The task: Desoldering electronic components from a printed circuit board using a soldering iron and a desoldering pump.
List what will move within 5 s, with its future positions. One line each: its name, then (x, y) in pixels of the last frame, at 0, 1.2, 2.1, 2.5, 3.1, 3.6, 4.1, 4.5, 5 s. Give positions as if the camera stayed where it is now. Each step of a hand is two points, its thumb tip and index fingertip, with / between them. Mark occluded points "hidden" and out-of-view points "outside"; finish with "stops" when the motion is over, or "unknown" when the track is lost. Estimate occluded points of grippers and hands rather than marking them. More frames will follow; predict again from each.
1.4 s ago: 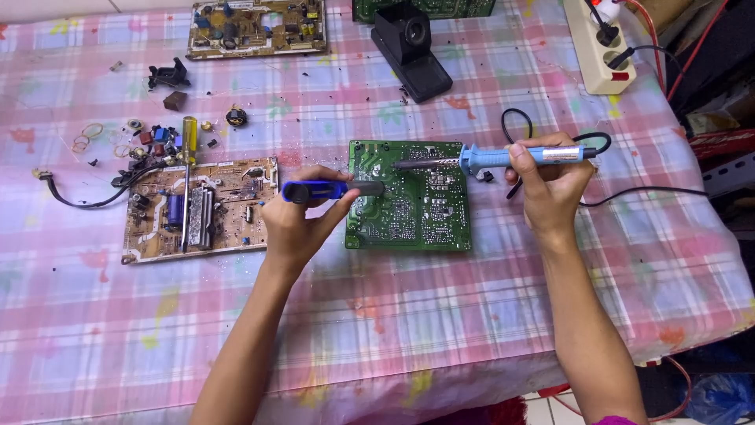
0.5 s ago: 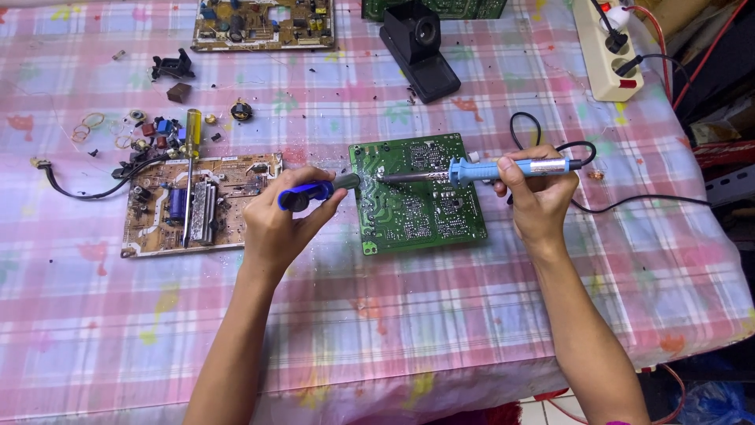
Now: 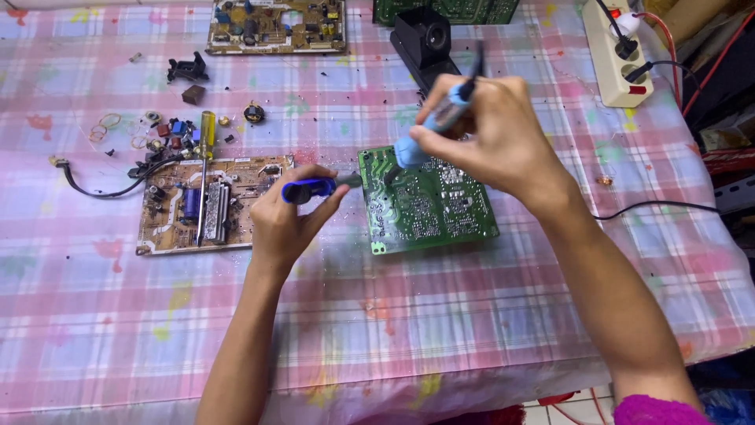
light blue soldering iron: (427, 128) (397, 98) (402, 100) (401, 99) (399, 98) (403, 98) (394, 106) (439, 125) (471, 145)
blue and silver desoldering pump: (323, 187) (247, 162) (268, 197) (244, 202) (257, 200) (261, 191) (264, 162) (293, 167) (321, 176)
left hand: (346, 188)/(320, 173) (241, 150)/(237, 146) (271, 188)/(257, 187) (218, 201)/(268, 193) (236, 185)/(252, 188) (260, 185)/(230, 196) (289, 162)/(264, 139) (314, 174)/(284, 152) (337, 184)/(314, 166)
right hand: (412, 129)/(419, 126) (386, 112)/(396, 104) (387, 125)/(405, 106) (383, 118)/(402, 107) (383, 115)/(407, 102) (387, 115)/(400, 95) (372, 121)/(397, 105) (431, 117)/(433, 117) (463, 133)/(473, 138)

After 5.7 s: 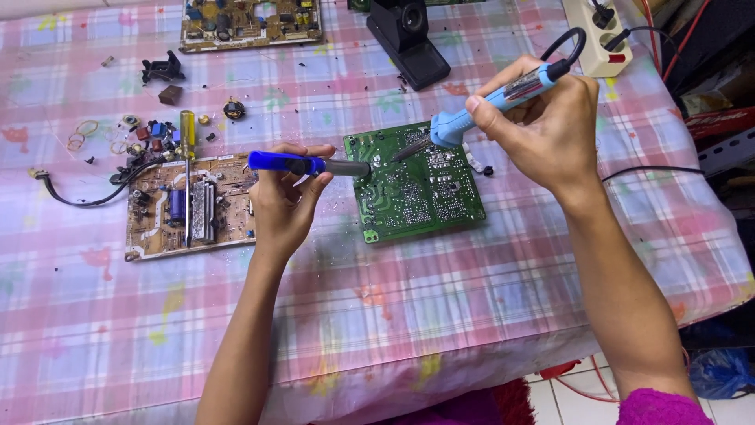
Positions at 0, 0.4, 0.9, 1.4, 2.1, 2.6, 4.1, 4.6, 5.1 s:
light blue soldering iron: (478, 112) (490, 110) (504, 104) (469, 135) (462, 138) (466, 154) (469, 172) stops
blue and silver desoldering pump: (311, 165) (340, 146) (312, 133) (305, 164) (307, 167) (286, 159) (236, 182) (240, 159) (285, 152)
left hand: (327, 173)/(305, 155) (359, 164)/(343, 135) (333, 145)/(312, 120) (320, 169)/(302, 151) (324, 174)/(306, 155) (304, 164)/(279, 143) (195, 162)/(256, 180) (251, 148)/(226, 136) (308, 160)/(277, 133)
right hand: (467, 96)/(482, 103) (478, 91)/(493, 101) (506, 86)/(516, 93) (484, 112)/(487, 118) (476, 115)/(480, 122) (483, 137)/(487, 143) (489, 162)/(492, 168) stops

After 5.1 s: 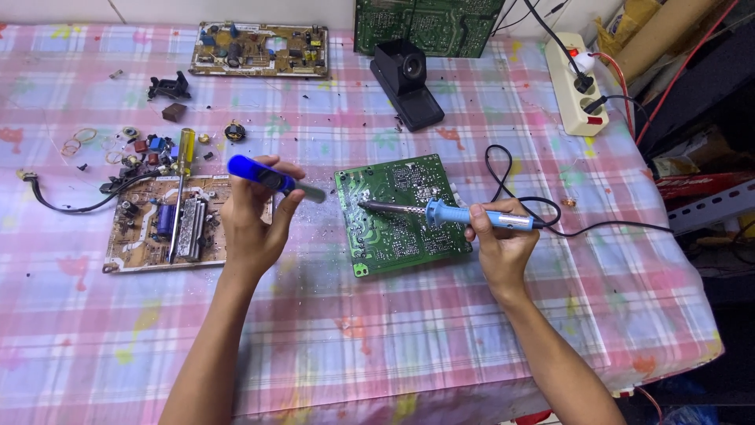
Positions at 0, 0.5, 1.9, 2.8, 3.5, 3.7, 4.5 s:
light blue soldering iron: (452, 214) (447, 221) (451, 219) (446, 230) (448, 230) (449, 229) (475, 213)
blue and silver desoldering pump: (281, 181) (297, 193) (285, 192) (303, 202) (309, 210) (310, 212) (329, 214)
left hand: (302, 189)/(275, 162) (317, 203)/(296, 181) (305, 197)/(279, 178) (324, 207)/(299, 190) (330, 212)/(305, 201) (332, 212)/(307, 203) (350, 219)/(334, 208)
right hand: (474, 206)/(476, 213) (460, 220)/(466, 223) (471, 213)/(471, 218) (467, 229)/(468, 233) (470, 227)/(470, 232) (472, 225)/(472, 231) (497, 210)/(495, 218)

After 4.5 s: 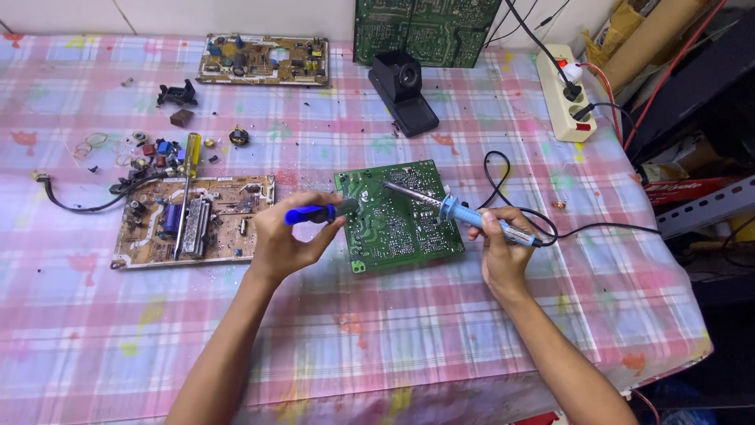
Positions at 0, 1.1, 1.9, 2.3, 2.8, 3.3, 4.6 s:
blue and silver desoldering pump: (324, 211) (270, 170) (245, 192) (262, 180) (280, 185) (236, 173) (248, 167)
left hand: (344, 217)/(329, 205) (287, 166)/(273, 148) (245, 178)/(223, 178) (287, 174)/(268, 159) (294, 175)/(288, 165) (242, 155)/(226, 142) (261, 153)/(233, 139)

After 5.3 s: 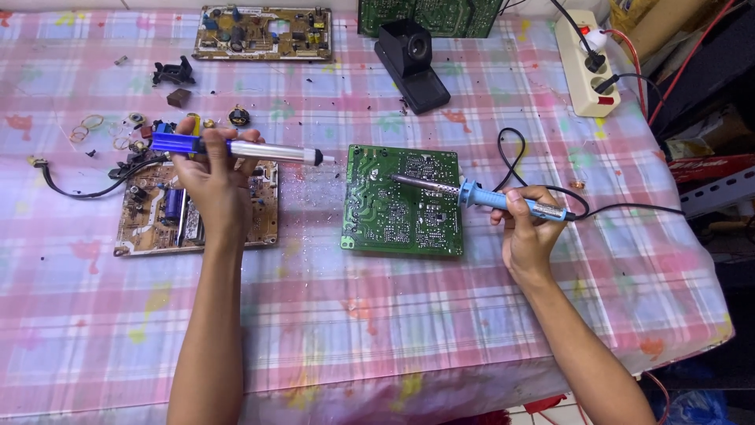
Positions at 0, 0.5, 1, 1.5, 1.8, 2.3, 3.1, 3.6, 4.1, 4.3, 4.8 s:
light blue soldering iron: (486, 197) (483, 197) (464, 202) (462, 202) (464, 194) (431, 150) (421, 140) (419, 142) (411, 130) (403, 132) (387, 111)
blue and silver desoldering pump: (238, 148) (306, 167) (311, 168) (300, 163) (298, 166) (293, 165) stops
left hand: (206, 130)/(193, 123) (317, 168)/(288, 133) (326, 173)/(297, 133) (318, 166)/(293, 138) (313, 170)/(288, 144) (306, 169)/(283, 146) (303, 170)/(281, 148) (303, 172)/(282, 149) (314, 179)/(286, 150) stops
right hand: (511, 190)/(511, 197) (508, 188)/(509, 192) (488, 194)/(488, 198) (485, 197)/(484, 199) (483, 186)/(483, 188) (424, 141)/(429, 141) (414, 144)/(413, 129) (413, 147)/(412, 134) (396, 136)/(403, 131) (389, 142)/(394, 131) (366, 117)/(388, 118)

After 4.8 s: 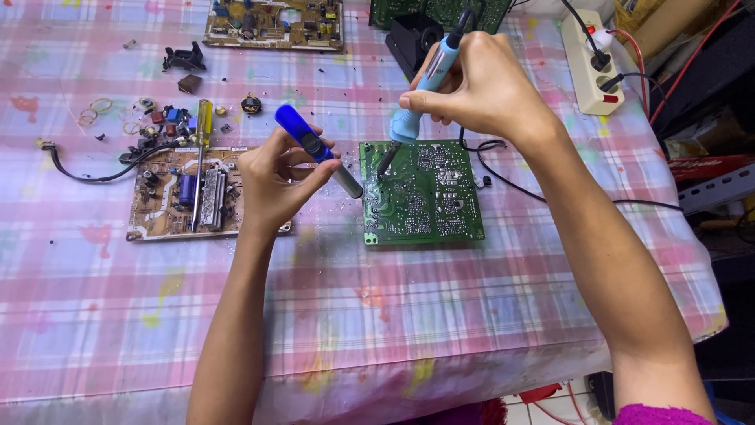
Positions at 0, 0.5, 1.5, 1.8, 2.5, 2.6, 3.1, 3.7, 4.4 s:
light blue soldering iron: (419, 97) (423, 101) (412, 97) (417, 103) (399, 97) (401, 96) (460, 122) (481, 168) (527, 149)
blue and silver desoldering pump: (321, 152) (321, 152) (322, 152) (321, 152) (319, 151) (311, 146) (319, 154) (329, 156) (390, 122)
left hand: (341, 161)/(316, 136) (340, 163)/(318, 136) (340, 164)/(318, 137) (342, 168)/(316, 134) (338, 165)/(313, 133) (330, 156)/(302, 127) (333, 163)/(308, 139) (344, 166)/(321, 144) (397, 135)/(387, 111)
right hand: (398, 102)/(419, 103) (407, 114)/(417, 104) (393, 113)/(403, 100) (408, 122)/(410, 109) (379, 108)/(397, 105) (381, 100)/(400, 108) (453, 124)/(455, 116) (487, 157)/(491, 159) (545, 136)/(548, 141)

